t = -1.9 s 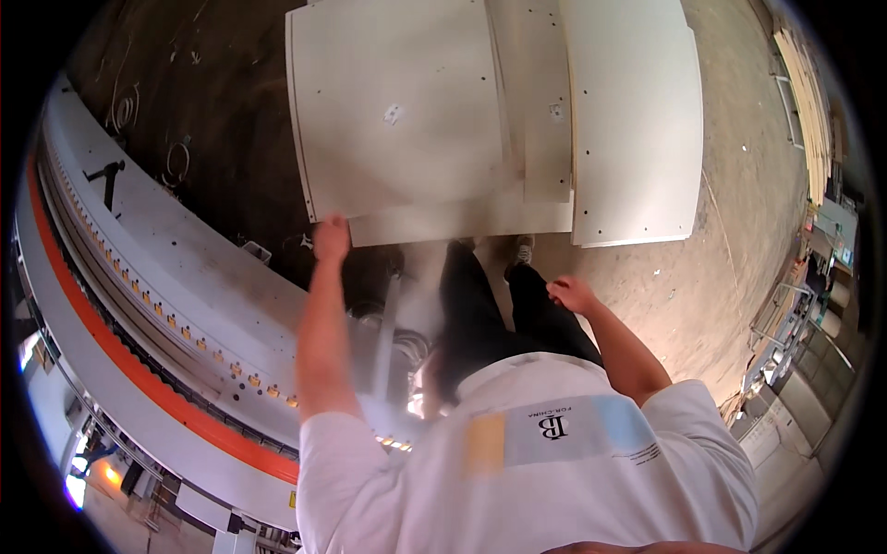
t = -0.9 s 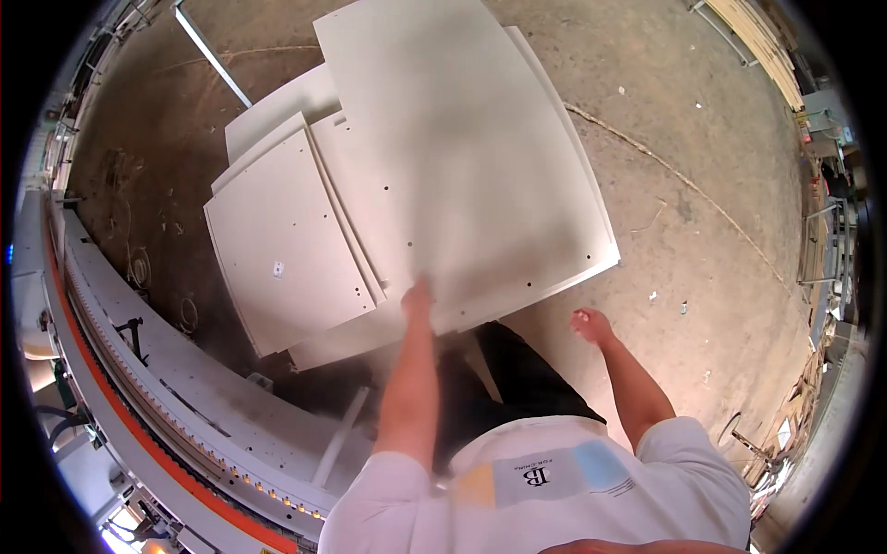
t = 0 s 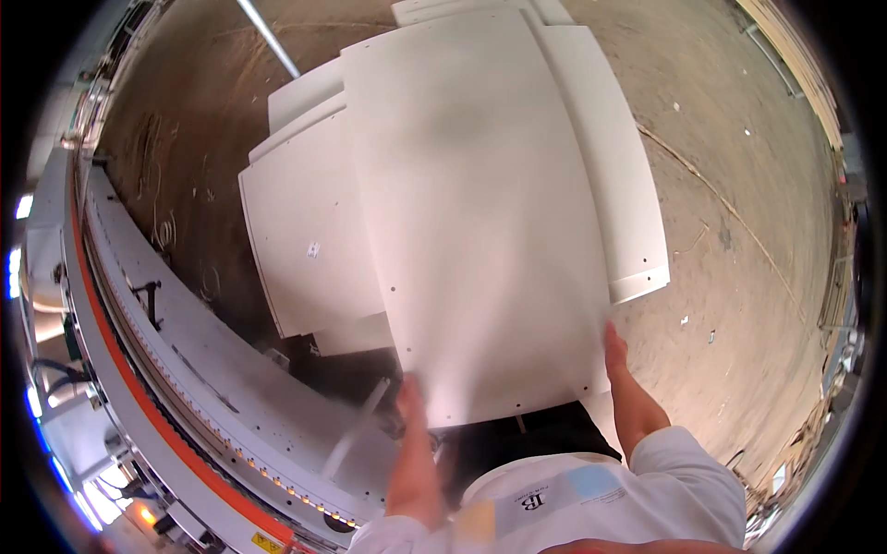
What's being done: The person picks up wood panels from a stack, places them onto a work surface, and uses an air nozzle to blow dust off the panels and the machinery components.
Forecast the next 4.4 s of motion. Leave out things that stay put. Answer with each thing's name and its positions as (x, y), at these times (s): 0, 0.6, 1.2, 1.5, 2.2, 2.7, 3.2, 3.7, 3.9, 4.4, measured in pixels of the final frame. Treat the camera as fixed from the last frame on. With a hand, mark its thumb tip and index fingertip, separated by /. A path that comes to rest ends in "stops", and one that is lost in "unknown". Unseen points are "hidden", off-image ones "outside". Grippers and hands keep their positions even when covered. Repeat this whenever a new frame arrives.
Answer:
wide white wood panel: (478, 208) (403, 256) (322, 280) (327, 252) (307, 241) stops
white panel with notched corner: (617, 159) (617, 159) (617, 159) (617, 159) (536, 152) (560, 217) (586, 252) (449, 348) (437, 389) (424, 408)
left hand: (406, 373)/(415, 375) (388, 404)/(396, 408) (314, 398)/(320, 399) (328, 358)/(324, 358) (488, 286)/(477, 293) (545, 329)/(546, 330) (556, 347)/(553, 340) (517, 493)/(513, 479) (510, 510)/(508, 498) (493, 530)/(493, 517)
right hand: (609, 325)/(605, 330) (594, 317)/(592, 319) (485, 321)/(490, 322) (477, 334)/(487, 340) (555, 323)/(547, 324) (645, 351)/(626, 350) (724, 353)/(710, 347) (671, 282)/(652, 281) (613, 306)/(593, 304) (570, 373)/(559, 369)

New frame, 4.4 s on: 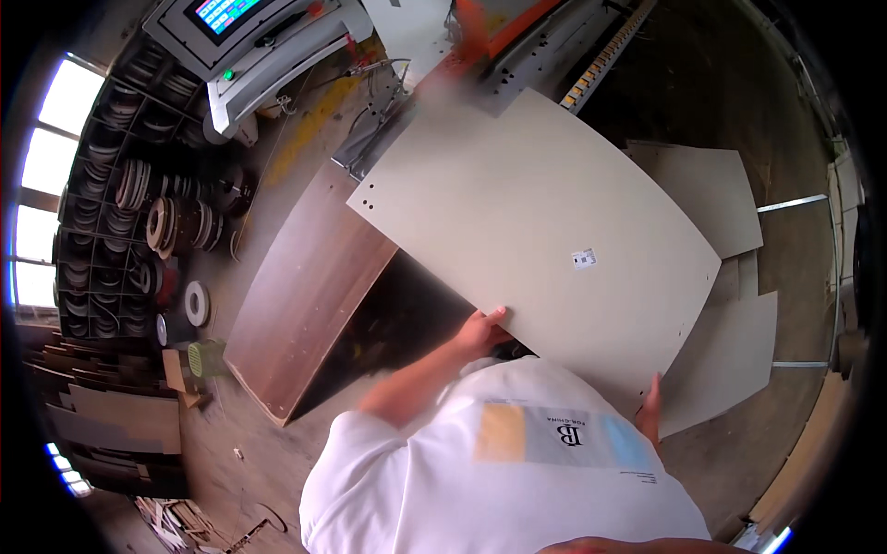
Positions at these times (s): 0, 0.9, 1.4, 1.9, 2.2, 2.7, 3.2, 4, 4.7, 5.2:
white panel with notched corner: (547, 242) (544, 247) (540, 238) (541, 231) (558, 231) (589, 255) (591, 262) (577, 264) (567, 256) (586, 271)
air nozzle with long metal tube: (346, 72) (333, 79) (272, 174) (291, 227) (405, 188) (519, 311) (443, 373) (367, 362) (312, 294) (379, 293)
left hand: (504, 306)/(511, 306) (345, 79)/(341, 80) (265, 185)/(254, 175) (291, 242)/(278, 237) (406, 204)/(398, 207) (501, 305)/(500, 304) (433, 374)/(429, 359) (368, 357)/(357, 350) (323, 296)/(325, 305) (391, 289)/(392, 299)
right hand: (659, 374)/(644, 367) (652, 396)/(644, 399) (661, 371)/(653, 374) (663, 358)/(654, 364) (659, 361)/(650, 365) (660, 363)/(645, 365) (656, 363)/(649, 360) (655, 358)/(654, 358) (663, 358)/(658, 363) (672, 366)/(666, 373)

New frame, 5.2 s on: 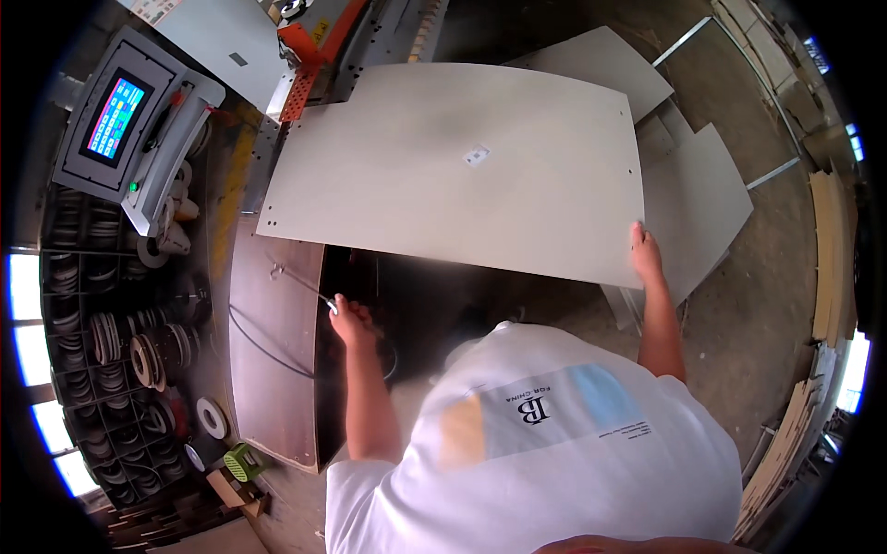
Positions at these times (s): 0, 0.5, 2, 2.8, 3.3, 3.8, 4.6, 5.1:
white panel with notched corner: (464, 163) (460, 163) (434, 138) (469, 67) outside stops
air nozzle with long metal tube: (322, 296) (456, 311) (338, 202) (447, 233) (549, 242) (496, 180) (256, 184) (199, 145)
left hand: (338, 293)/(345, 302) (459, 324)/(459, 314) (363, 211)/(360, 211) (436, 247)/(422, 243) (533, 259)/(524, 251) (506, 202)/(500, 211) (255, 207)/(246, 199) (219, 141)/(217, 143)
right hand: (635, 221)/(637, 235) (631, 225)/(632, 237) (618, 192)/(609, 205) (602, 161)/(592, 170) (545, 393)/(548, 392) (593, 347)/(586, 349) (566, 270)/(565, 281) (551, 268)/(553, 275)

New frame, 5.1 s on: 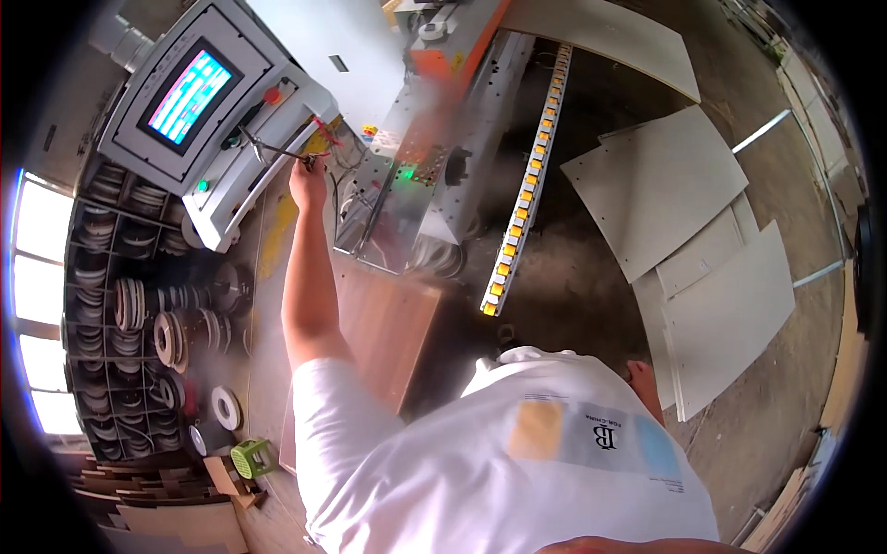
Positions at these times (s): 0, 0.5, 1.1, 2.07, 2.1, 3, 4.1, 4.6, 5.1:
plain white wood panel: (728, 316) (728, 316) (728, 316) (736, 300) (738, 301) (737, 335) (756, 359) (707, 292) (619, 294)
air nozzle with long metal tube: (294, 157) hidden hidden hidden hidden hidden hidden hidden (348, 148)
left hand: (319, 158)/(315, 159) (352, 160)/(344, 168) (627, 293)/(628, 302) (627, 311)/(625, 314) (631, 309)/(629, 312) (626, 334)/(625, 329) (693, 310)/(687, 316) (630, 325)/(632, 323) (547, 360)/(552, 354)
right hand: (627, 362)/(626, 367) (594, 446)/(596, 437) (631, 422)/(624, 429) (658, 375)/(649, 372) (658, 375)/(650, 372) (658, 390)/(646, 379) (656, 524)/(643, 523) (744, 412)/(732, 410) (738, 331)/(724, 333)

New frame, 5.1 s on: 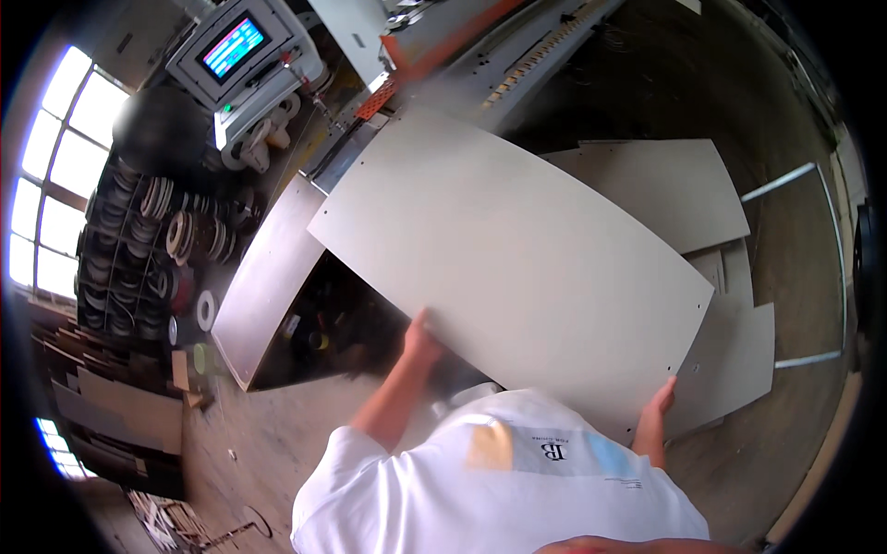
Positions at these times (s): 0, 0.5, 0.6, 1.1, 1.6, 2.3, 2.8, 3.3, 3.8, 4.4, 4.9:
plain white wood panel: (506, 263) (467, 234) (466, 230) (482, 210) (555, 182) (623, 31) stops
long white panel with sticker: (728, 360) (728, 360) (728, 360) (728, 360) (728, 360) (728, 360) (659, 371) (631, 394) (575, 440) (603, 332) (502, 281)
left hand: (425, 307)/(437, 307) (411, 298)/(380, 287) (412, 296)/(383, 286) (430, 267)/(398, 256) (459, 221)/(433, 208) (541, 353)/(542, 352) (509, 310)/(509, 309) (570, 348)/(566, 345) (592, 390)/(588, 397) (542, 348)/(552, 347) (443, 334)/(455, 329)
right hand: (674, 374)/(660, 373) (643, 350)/(638, 357) (641, 351)/(636, 360) (657, 323)/(652, 332) (653, 312)/(642, 326) (568, 407)/(558, 410) (587, 376)/(579, 377) (497, 447)/(489, 444) unknown

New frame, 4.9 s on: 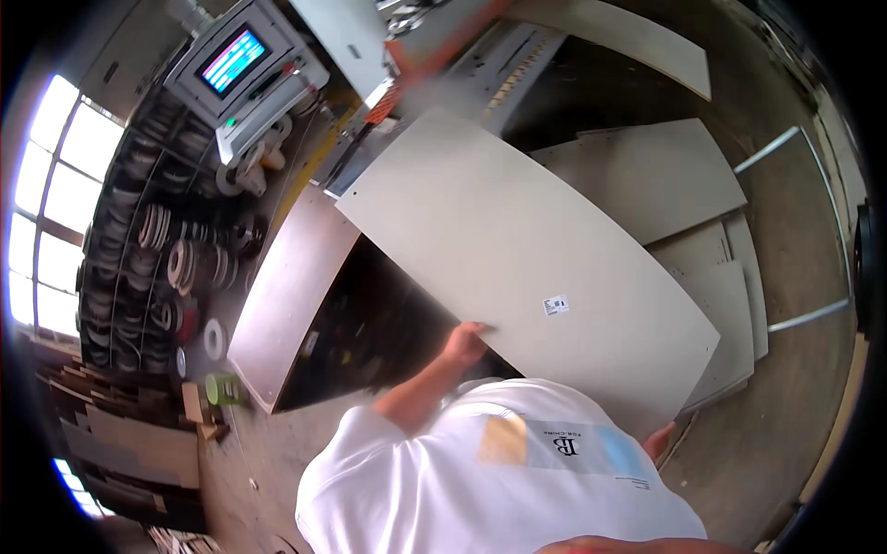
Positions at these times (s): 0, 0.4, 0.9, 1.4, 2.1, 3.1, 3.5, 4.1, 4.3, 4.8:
long white panel with sticker: (527, 270) (511, 271) (504, 271) (498, 281) (505, 265) (507, 257) (518, 260) (527, 261) (530, 266) (514, 258)
air nozzle with long metal tube: (326, 104) (326, 104) (326, 104) (305, 104) (284, 157) (266, 290) (401, 363) (566, 298) (580, 316) (355, 342)
left hand: (481, 325)/(490, 320) (444, 325)/(444, 333) (327, 122)/(322, 124) (312, 108)/(303, 113) (273, 182)/(270, 172) (269, 303)/(258, 306) (384, 371)/(378, 355) (557, 317)/(547, 309) (566, 333)/(551, 325) (346, 356)/(341, 356)

